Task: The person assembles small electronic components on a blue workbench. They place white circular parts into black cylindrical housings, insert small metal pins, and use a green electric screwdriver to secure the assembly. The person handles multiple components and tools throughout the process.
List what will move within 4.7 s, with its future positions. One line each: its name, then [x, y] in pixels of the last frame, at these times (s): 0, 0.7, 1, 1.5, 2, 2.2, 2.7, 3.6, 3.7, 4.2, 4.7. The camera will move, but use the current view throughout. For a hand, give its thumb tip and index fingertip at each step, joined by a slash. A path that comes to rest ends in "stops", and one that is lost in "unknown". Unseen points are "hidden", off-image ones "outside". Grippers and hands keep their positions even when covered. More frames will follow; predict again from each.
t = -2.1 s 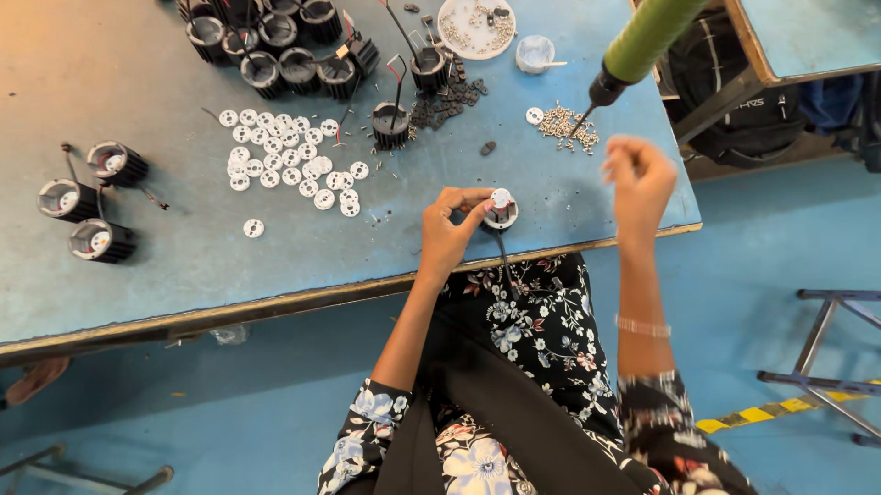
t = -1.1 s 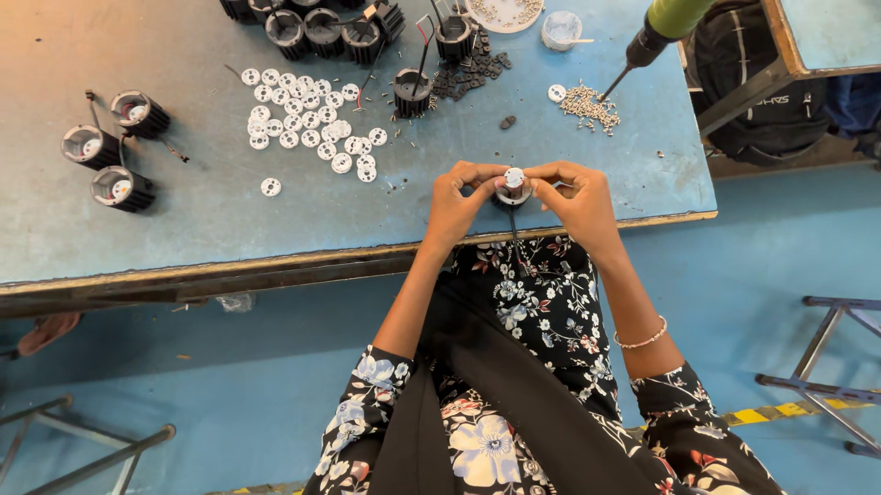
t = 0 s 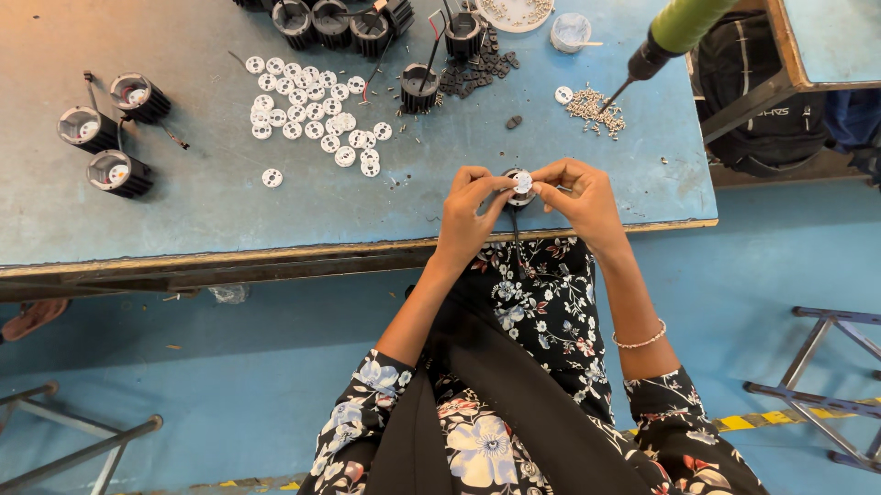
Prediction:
black cylindrical finned housing with wire: [518, 188] [518, 188] [519, 190] [521, 193] [522, 194] [522, 194] [524, 198] [519, 204] [519, 204] [517, 204] [528, 215]
white circular disc: [522, 182] [521, 184] [522, 184] [522, 186] [523, 186] [523, 186] [525, 189] [519, 200] [520, 201] [516, 203] [532, 216]
left hand: [512, 195]/[511, 181] [511, 188]/[510, 179] [512, 191]/[509, 183] [515, 191]/[505, 188] [517, 190]/[508, 186] [517, 190]/[509, 185] [520, 190]/[512, 184] [515, 228]/[520, 200] [515, 228]/[519, 201] [517, 232]/[511, 202] [532, 248]/[521, 216]
right hand: [536, 186]/[534, 179] [533, 190]/[534, 183] [533, 187]/[535, 182] [533, 188]/[533, 182] [535, 185]/[533, 184] [533, 185]/[531, 184] [533, 186]/[531, 189] [530, 197]/[534, 197] [529, 197]/[536, 199] [538, 193]/[550, 198] [534, 256]/[533, 251]

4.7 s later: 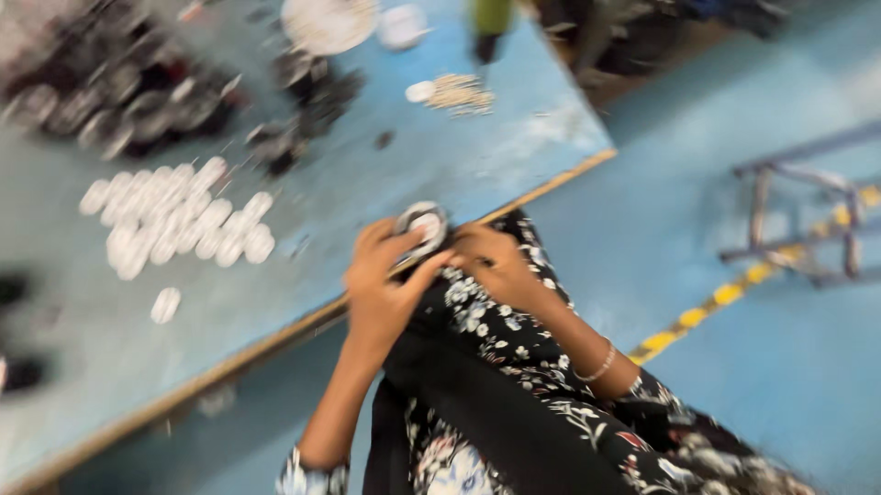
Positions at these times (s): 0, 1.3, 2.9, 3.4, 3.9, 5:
right hand: [451, 259]/[449, 254] [457, 170]/[450, 170] stops

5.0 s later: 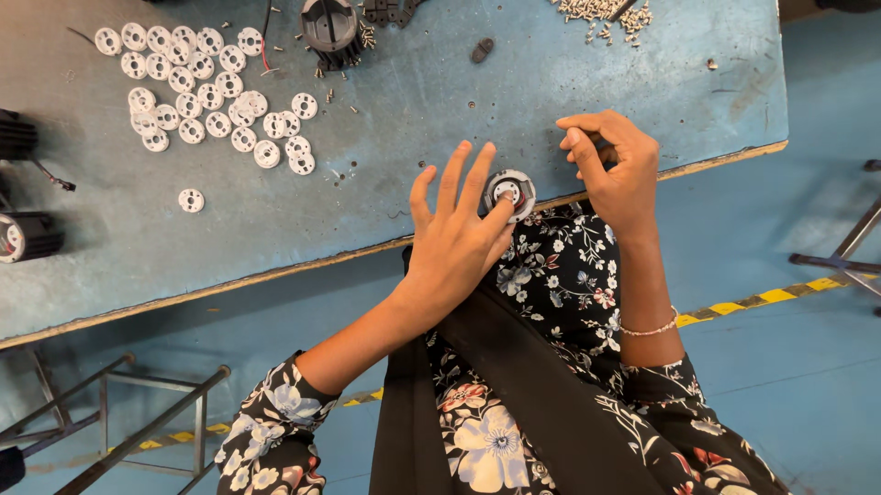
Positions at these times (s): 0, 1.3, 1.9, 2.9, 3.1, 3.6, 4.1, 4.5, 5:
black cylindrical finned housing with wire: [508, 195] [523, 223] [525, 228] [519, 225] [518, 225] [515, 220] [509, 215] stops
white circular disc: [507, 193] [512, 187] [515, 186] [518, 182] [519, 182] [524, 178] stops
green electric screwdriver: [622, 10] [622, 10] outside outside outside [818, 188] hidden hidden hidden
small metal screw: hidden hidden [658, 30] [620, 63] [613, 69] [608, 167] [495, 264] [495, 248] hidden
left hand: [506, 228]/[506, 202] [514, 227]/[511, 201] [516, 228]/[513, 201] [519, 221]/[514, 200] [520, 221]/[515, 197] [522, 217]/[517, 193] [522, 220]/[519, 191] [525, 221]/[519, 191] [529, 219]/[522, 190]
right hand: [573, 128]/[563, 125] [649, 44]/[656, 40] [646, 35]/[649, 25] [619, 63]/[632, 58] [611, 79]/[628, 56] outside outside/[676, 130] [829, 256]/[661, 119] [706, 294]/[603, 138]

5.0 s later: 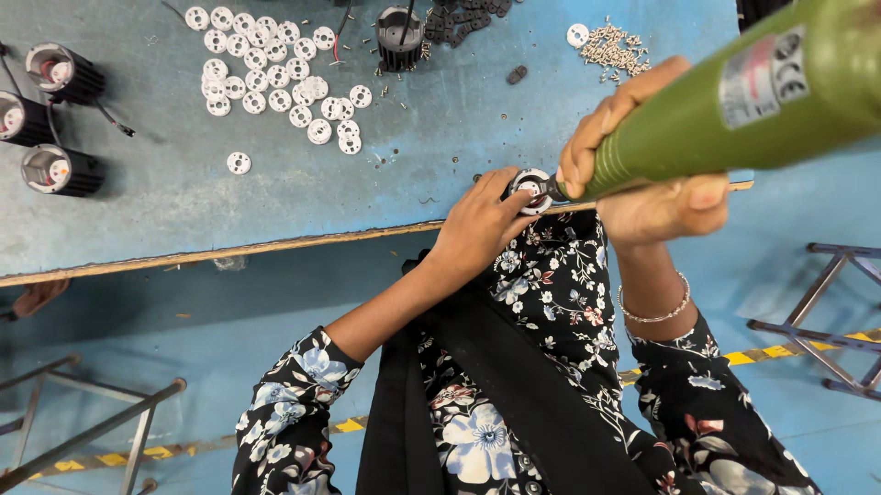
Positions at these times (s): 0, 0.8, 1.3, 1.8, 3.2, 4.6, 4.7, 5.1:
black cylindrical finned housing with wire: [529, 193] [540, 200] [538, 212] [538, 212] [538, 212] [538, 212] [538, 212] [528, 200]
white circular disc: [529, 193] [539, 199] [535, 210] [535, 210] [535, 210] [535, 210] [535, 210] [527, 199]
green electric screwdriver: [716, 110] [814, 38] [826, 42] [810, 39] [847, 55] [858, 65] [856, 66] [843, 66]
left hand: [533, 220]/[530, 193] [541, 229]/[528, 177] [605, 114]/[600, 106] [608, 107]/[605, 99] [615, 158]/[612, 151] [597, 158]/[600, 144] [599, 159]/[604, 146] [607, 166]/[620, 118]
right hand: [725, 185]/[629, 114] outside/[820, 17] outside outside/[845, 0] outside/[866, 62] outside outside outside/[876, 67]

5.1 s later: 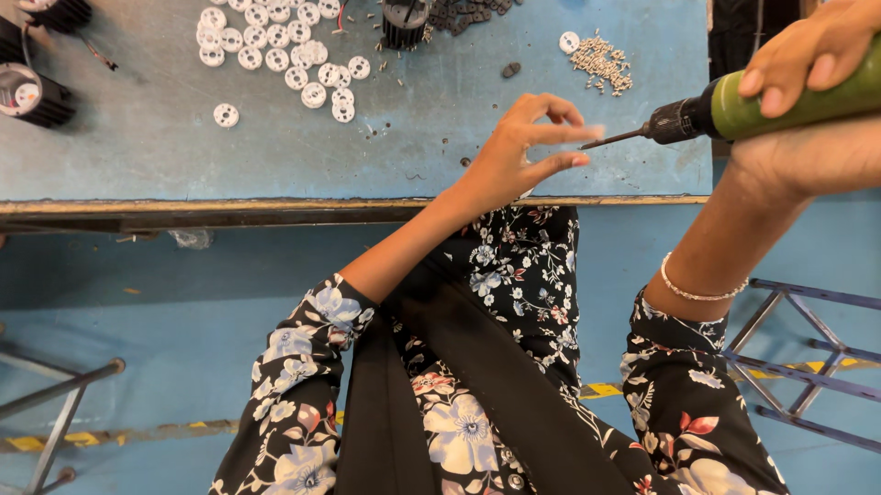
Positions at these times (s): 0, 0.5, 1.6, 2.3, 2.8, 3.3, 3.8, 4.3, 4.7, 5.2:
green electric screwdriver: [791, 96] [735, 117] [702, 98] [699, 81] [688, 72] [689, 66] [689, 63] [704, 57] [716, 117] [686, 125]
small metal screw: [584, 147] [544, 175] [523, 172] hidden hidden hidden hidden hidden hidden hidden
left hand: [584, 171]/[597, 126] [524, 202]/[493, 129] [523, 219]/[515, 186] [524, 211]/[516, 182] [523, 209]/[514, 182] [521, 209]/[515, 181] [522, 208]/[516, 179] [521, 208]/[512, 177] [521, 214]/[518, 143] [524, 210]/[515, 149]
right hand: outside/[819, 97] outside/[757, 87] [820, 148]/[680, 90] [780, 125]/[647, 84] [757, 113]/[634, 75] [753, 122]/[616, 72] [744, 122]/[614, 64] [811, 94]/[652, 64] [839, 166]/[698, 104] [823, 175]/[684, 107]

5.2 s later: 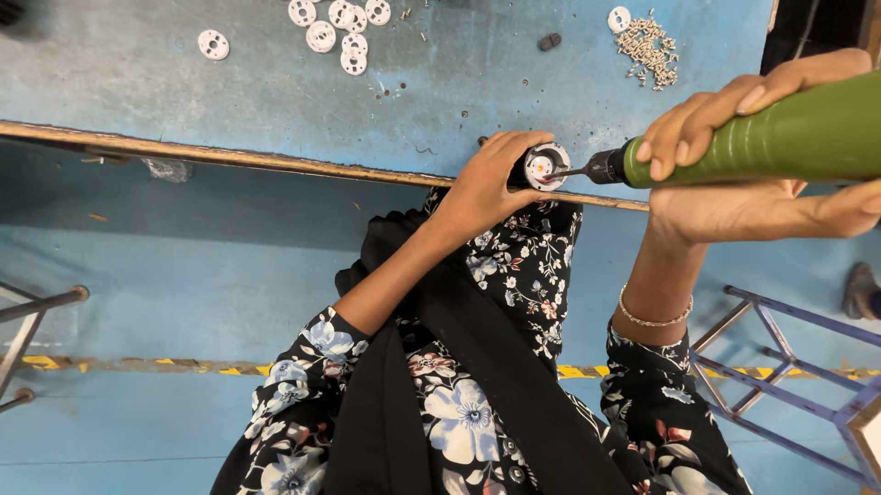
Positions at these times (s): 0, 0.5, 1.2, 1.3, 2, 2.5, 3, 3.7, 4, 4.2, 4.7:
black cylindrical finned housing with wire: [541, 166] [543, 168] [541, 165] [543, 167] [553, 189] [546, 178] [542, 171] [531, 180] stops
white circular disc: [541, 168] [543, 169] [541, 165] [544, 167] [552, 186] [547, 180] hidden hidden hidden hidden hidden
green electric screwdriver: [764, 140] [739, 165] [765, 125] [792, 118] outside outside outside outside outside outside hidden
left hand: [547, 201]/[547, 136] [551, 201]/[545, 136] [551, 194]/[544, 137] [553, 196]/[546, 137] [557, 217]/[564, 155] [566, 211]/[547, 142] [530, 139]/[552, 174] [522, 130]/[523, 203] [519, 129]/[514, 205] [520, 131]/[512, 207] [518, 139]/[532, 206]
right hand: outside/[752, 116] [795, 187]/[765, 125] [807, 67]/[815, 55] [852, 48]/[856, 34] [549, 216]/[551, 187] [553, 210]/[552, 201] [554, 201]/[562, 190] [551, 203]/[553, 192] [545, 215]/[553, 201] [545, 215]/[560, 202] [533, 213]/[543, 202]

